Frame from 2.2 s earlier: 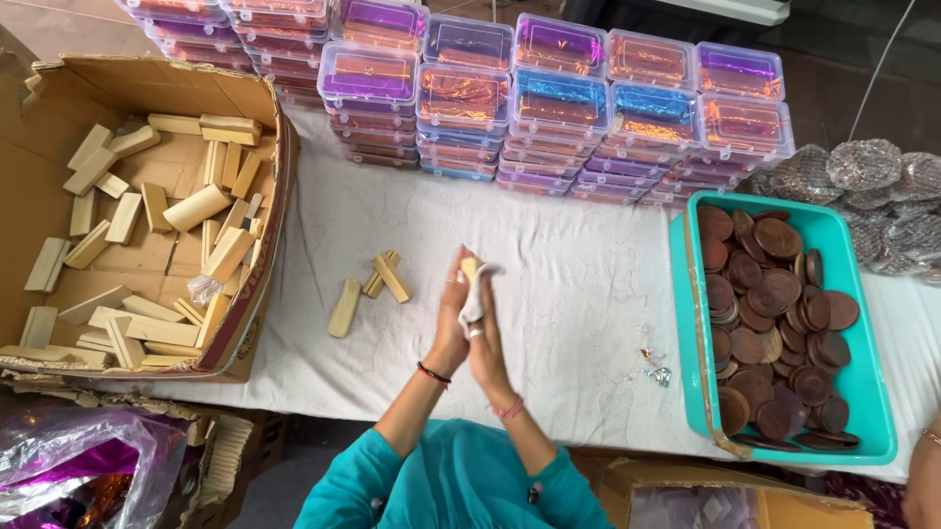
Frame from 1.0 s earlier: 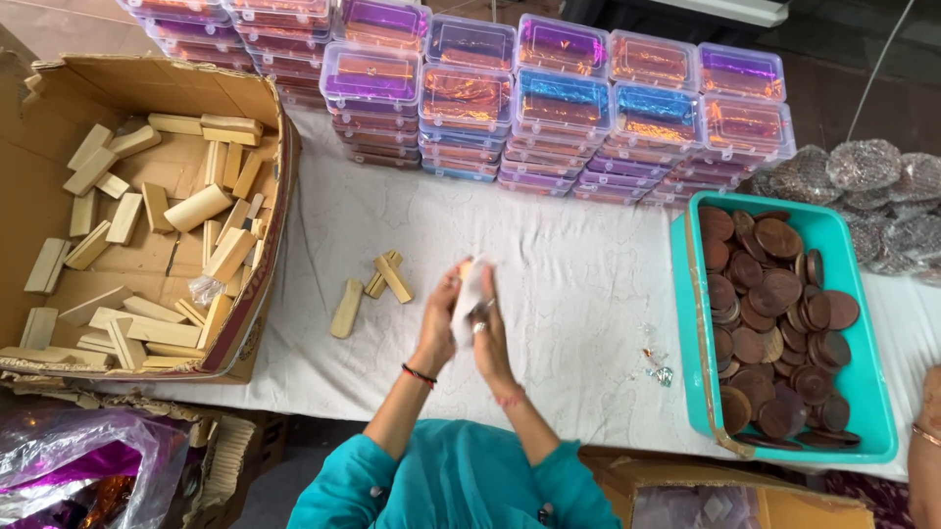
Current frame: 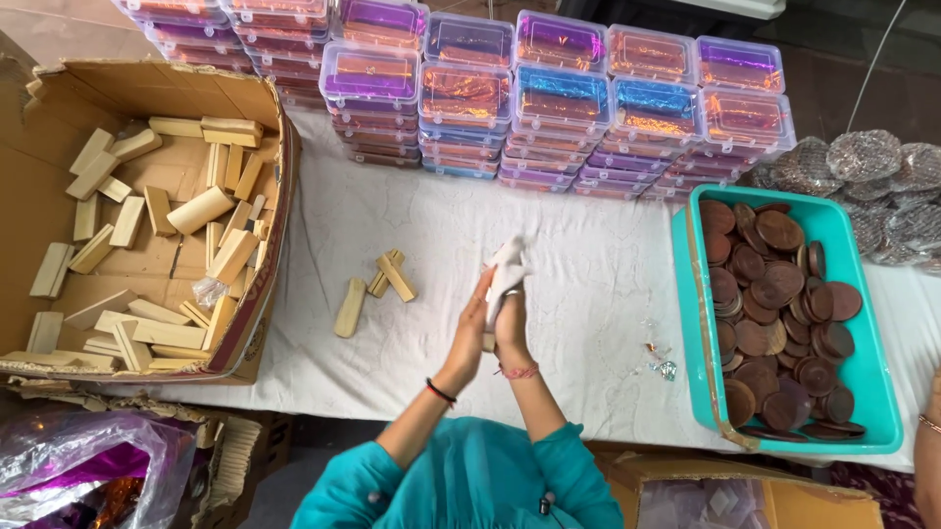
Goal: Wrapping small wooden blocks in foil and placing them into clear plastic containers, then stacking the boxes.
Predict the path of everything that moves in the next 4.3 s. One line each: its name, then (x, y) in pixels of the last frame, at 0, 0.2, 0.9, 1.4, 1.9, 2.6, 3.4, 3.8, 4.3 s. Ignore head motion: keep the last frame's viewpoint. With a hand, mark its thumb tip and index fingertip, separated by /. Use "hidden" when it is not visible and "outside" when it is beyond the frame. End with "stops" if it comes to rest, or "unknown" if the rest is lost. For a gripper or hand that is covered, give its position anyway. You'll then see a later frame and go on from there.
white cloth: (506, 273) (479, 297) (508, 289) (529, 275) (526, 269) (494, 306) (514, 284) (495, 301) (546, 305)
pale wooden block: (490, 331) (468, 263) (492, 285) (509, 301) (508, 320) (457, 293) (498, 325) (482, 296) (532, 291)
left hand: (486, 294)/(487, 267) (471, 275)/(469, 247) (489, 287)/(497, 262) (492, 317)/(496, 339) (489, 313)/(494, 358) (435, 282)/(440, 264) (483, 308)/(483, 336) (434, 288)/(447, 308) (431, 299)/(399, 291)
right hand: (503, 282)/(497, 261) (485, 305)/(489, 279) (501, 291)/(503, 268) (536, 266)/(518, 273) (533, 267)/(509, 270) (499, 306)/(478, 305) (512, 283)/(497, 270) (492, 290)/(471, 286) (548, 312)/(540, 306)

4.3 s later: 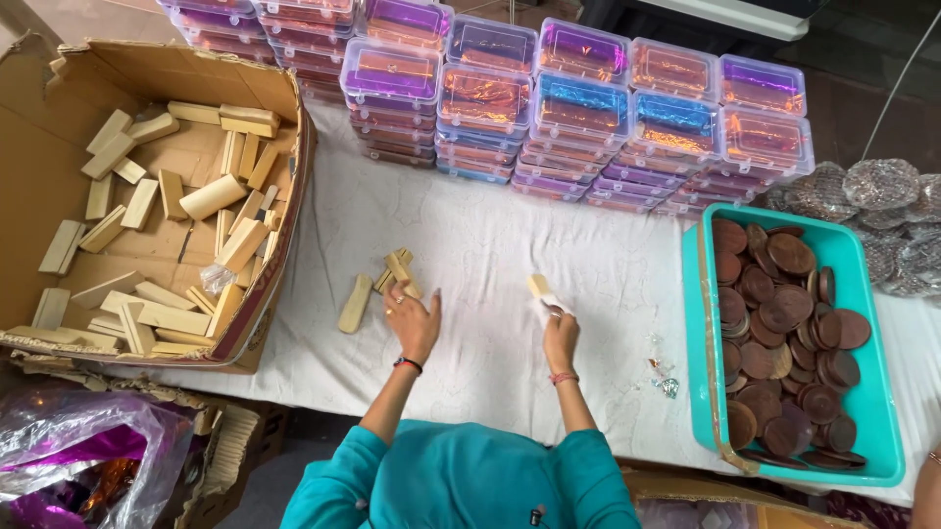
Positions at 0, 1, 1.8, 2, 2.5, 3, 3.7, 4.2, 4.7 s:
white cloth: (553, 304) (504, 292) (506, 262) (489, 294) (492, 286) (474, 313) (466, 317) (467, 302) (496, 310)
pale wooden block: (541, 289) (566, 316) stops
pale wooden block: (354, 304) (467, 322) (490, 307) (483, 277) (490, 316) (430, 287) (407, 283) (435, 296) (451, 304)
left hand: (439, 292)/(407, 282) (446, 295)/(469, 288) (466, 305)/(479, 319) (455, 287)/(467, 304) (466, 306)/(485, 326) (449, 315)/(450, 297) (437, 294)/(425, 293) (443, 295)/(460, 298) (456, 306)/(450, 297)
right hand: (555, 311)/(547, 305) (472, 315)/(455, 291) (508, 285)/(506, 269) (480, 322)/(488, 295) (509, 290)/(507, 267) (513, 306)/(515, 294) (514, 320)/(506, 304) (475, 324)/(472, 300) (514, 312)/(502, 297)

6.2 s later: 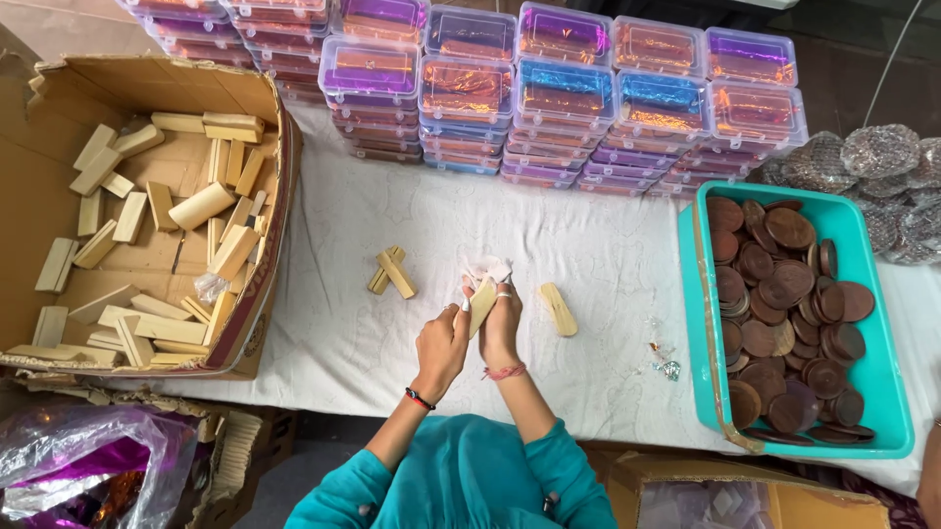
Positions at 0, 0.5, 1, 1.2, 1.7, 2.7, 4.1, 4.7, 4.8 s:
white cloth: (490, 270) (480, 292) (486, 295) (506, 270) (510, 281) (513, 276) (459, 298) (508, 274) (497, 279)
pale wooden block: (479, 306) (473, 273) (481, 277) (488, 306) (505, 317) (496, 301) (477, 292) (487, 306) (481, 296)
left hand: (463, 309)/(464, 318) (462, 298)/(462, 312) (470, 303)/(460, 310) (469, 306)/(479, 338) (477, 311)/(473, 293) (474, 310)/(466, 312) (439, 302)/(464, 321) (480, 320)/(468, 338) (476, 315)/(464, 333)
right hand: (504, 284)/(487, 267) (493, 302)/(486, 291) (489, 293)/(481, 275) (513, 278)/(491, 272) (529, 288)/(504, 285) (526, 284)/(510, 282) (477, 316)/(458, 297) (516, 268)/(496, 274) (516, 276)/(494, 274)

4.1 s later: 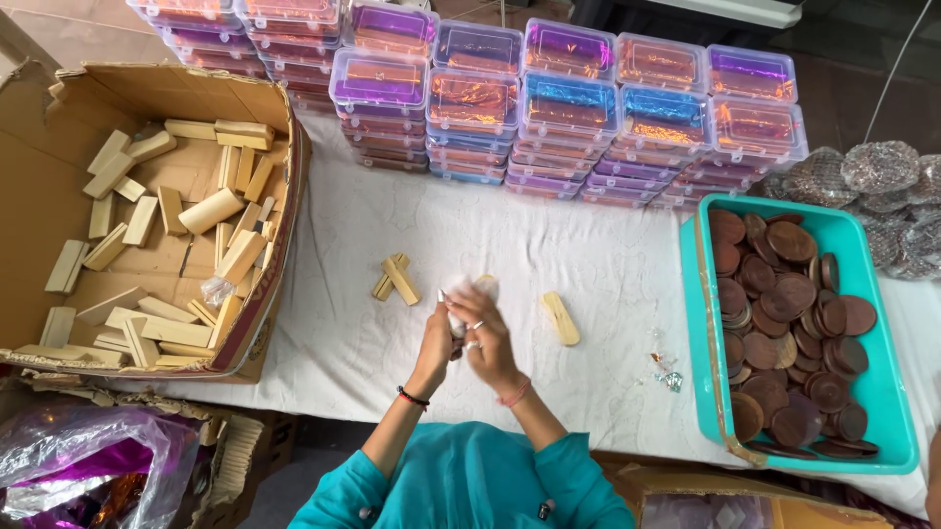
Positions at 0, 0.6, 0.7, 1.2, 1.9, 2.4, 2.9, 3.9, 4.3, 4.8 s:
white cloth: (462, 298) (510, 275) (499, 279) (497, 301) (470, 302) (510, 275) (477, 314) (584, 312) (584, 302) (493, 282)
pale wooden block: (479, 292) (489, 307) (483, 297) (489, 283) (455, 275) (492, 307) (474, 277) (569, 299) (564, 291) (574, 300)
pale wooden block: (400, 281) (400, 281) (400, 281) (400, 281) (400, 281) (400, 281) (400, 281) (400, 281) (406, 275) (472, 302)
left hand: (441, 303)/(466, 321) (482, 321)/(470, 338) (478, 315)/(466, 333) (474, 305)/(473, 323) (445, 284)/(433, 294) (477, 313)/(482, 333) (460, 297)/(458, 316) (469, 330)/(451, 309) (432, 298)/(391, 243) (438, 292)/(480, 281)
right hand: (480, 316)/(460, 297) (518, 269)/(498, 274) (518, 277)/(496, 274) (511, 287)/(486, 270) (469, 309)/(468, 282) (515, 273)/(500, 265) (480, 319)/(477, 313) (563, 318)/(584, 306) (572, 300)/(587, 295) (482, 292)/(468, 272)

